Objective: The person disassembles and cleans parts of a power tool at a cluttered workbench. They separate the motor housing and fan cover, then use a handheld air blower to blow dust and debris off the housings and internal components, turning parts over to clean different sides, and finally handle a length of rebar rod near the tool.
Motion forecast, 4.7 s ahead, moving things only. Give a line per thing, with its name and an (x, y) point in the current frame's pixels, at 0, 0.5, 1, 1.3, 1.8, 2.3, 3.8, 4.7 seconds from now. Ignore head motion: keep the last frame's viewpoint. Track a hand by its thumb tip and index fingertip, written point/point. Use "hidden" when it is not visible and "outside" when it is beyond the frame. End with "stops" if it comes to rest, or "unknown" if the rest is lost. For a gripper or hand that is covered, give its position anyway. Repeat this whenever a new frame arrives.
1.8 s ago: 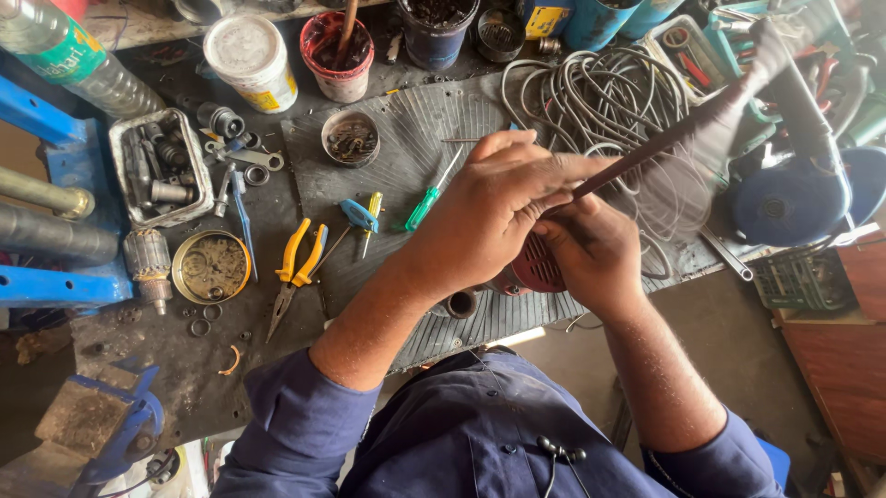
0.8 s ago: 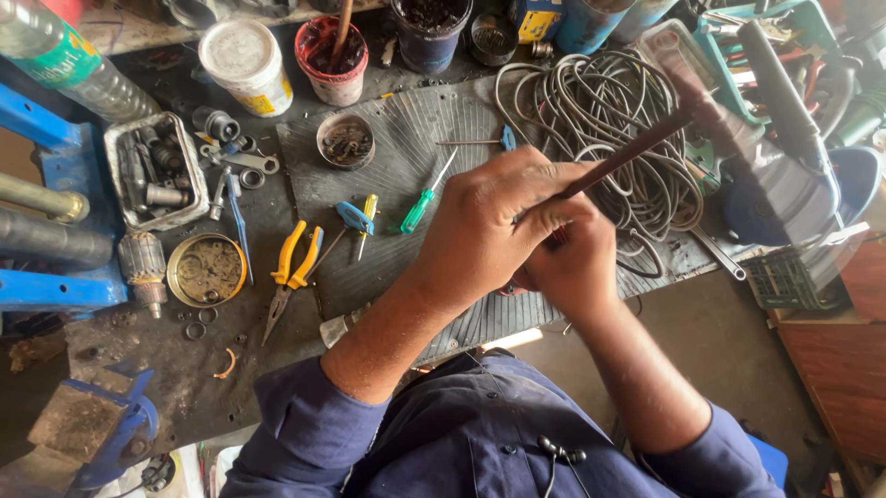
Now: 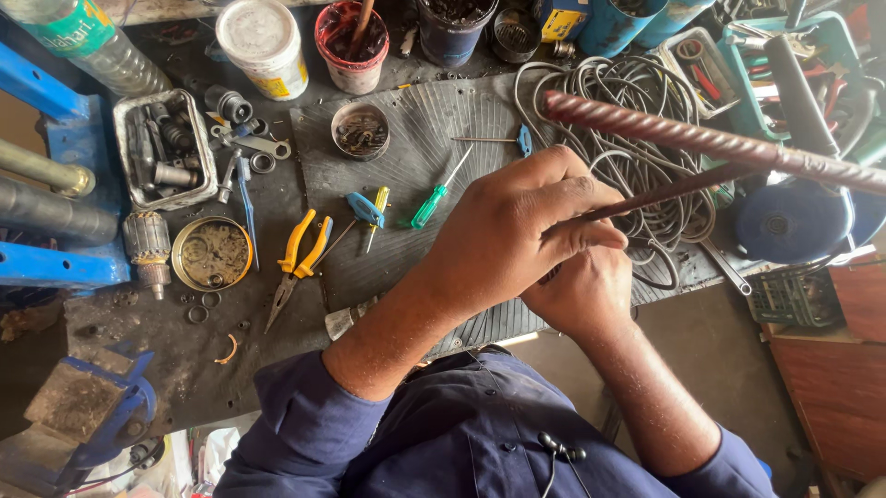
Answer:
red rebar T-handle wrench: (685, 185) (706, 162) (691, 157) (691, 165) (698, 183) (660, 148) (657, 180) (573, 160)
power tool with red vented motor housing: (545, 274) (546, 270) (544, 270) (560, 284) (547, 275) (532, 265) (529, 266) (524, 263)
left hand: (621, 241)/(619, 196) (612, 225)/(639, 180) (614, 214)/(652, 159) (640, 237)/(656, 153) (789, 267)/(787, 164) (724, 76)/outside (653, 64)/(663, 8) (638, 81)/(609, 46)
right hand: (513, 261)/(534, 226) (515, 267)/(550, 222) (533, 269)/(554, 223) (566, 249)/(563, 228) (570, 210)/(580, 168) (521, 300)/(527, 210) (518, 298)/(517, 211) (513, 293)/(513, 205)

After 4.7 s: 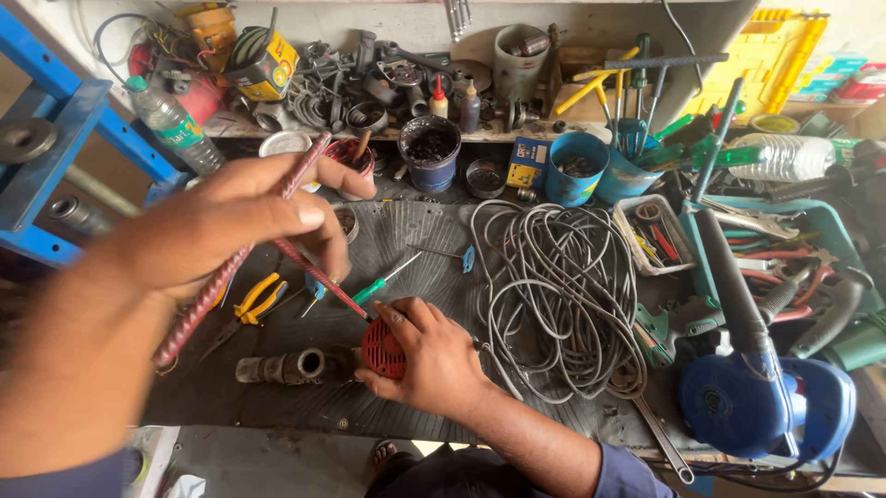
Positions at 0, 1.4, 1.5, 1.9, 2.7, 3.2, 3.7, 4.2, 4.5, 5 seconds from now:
red rebar T-handle wrench: (285, 249) (416, 278) (425, 278) (393, 267) (390, 254) (335, 255) (337, 240) (393, 258) (387, 259) (394, 262)
power tool with red vented motor housing: (379, 354) (401, 357) (401, 357) (401, 357) (384, 354) (390, 356) (383, 355) stops
left hand: (326, 207)/(353, 188) (387, 318)/(401, 298) (392, 321)/(408, 299) (382, 328)/(393, 315) (394, 390)/(388, 289) (403, 404)/(391, 290) (393, 372)/(375, 287) (387, 303)/(370, 283) (376, 298)/(383, 284) (380, 310)/(375, 291)
right hand: (363, 379)/(380, 302) (628, 468)/(679, 461) (585, 445)/(621, 428) (345, 316)/(342, 268) (332, 257)/(336, 265) (359, 258)/(344, 275) (334, 261)/(333, 260) (341, 275)/(380, 260) (362, 272)/(359, 253) (349, 291)/(373, 262)

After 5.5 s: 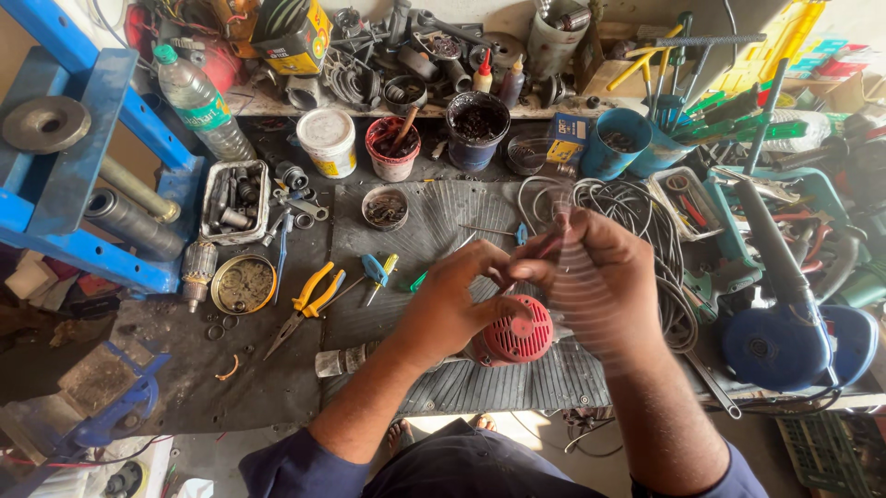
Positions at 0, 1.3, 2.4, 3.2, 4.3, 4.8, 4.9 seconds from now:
red rebar T-handle wrench: (543, 249) (534, 245) (525, 249) (498, 149) (576, 264) (517, 282) (529, 274)
power tool with red vented motor housing: (509, 333) (509, 333) (497, 328) (488, 297) (503, 334) stops
left hand: (523, 310)/(515, 276) (510, 284)/(485, 258) (442, 244)/(450, 270) (583, 129)/(541, 48) (595, 287)/(554, 271) (524, 236)/(484, 186) (508, 231)/(479, 191)
right hand: (532, 254)/(540, 250) (525, 277)/(517, 256) (480, 340)/(492, 301) (470, 307)/(485, 265) (475, 347)/(485, 282) (524, 377)/(533, 326) (521, 370)/(530, 327)

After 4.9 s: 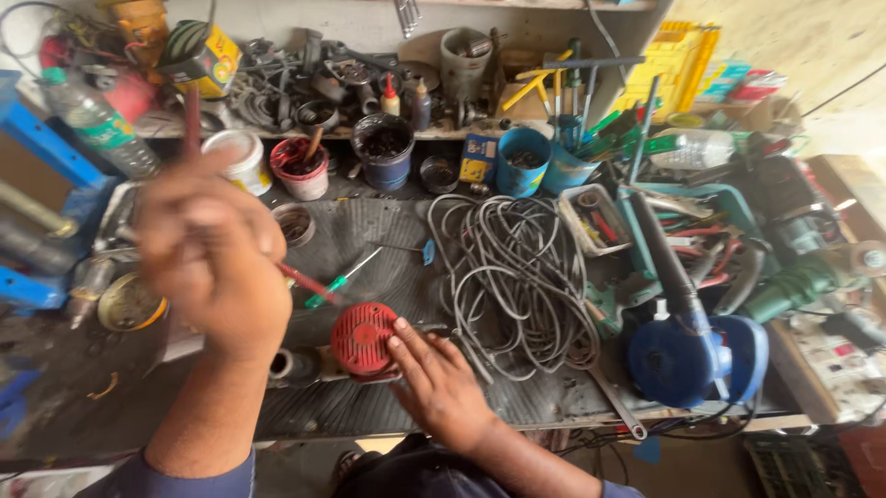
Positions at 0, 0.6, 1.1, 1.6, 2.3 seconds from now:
red rebar T-handle wrench: (270, 260) (210, 363) (306, 383) (336, 409) (415, 337)
left hand: (200, 209)/(217, 178) (82, 414)/(188, 296) (241, 437)/(299, 344) (277, 452)/(348, 382) (411, 378)/(427, 362)

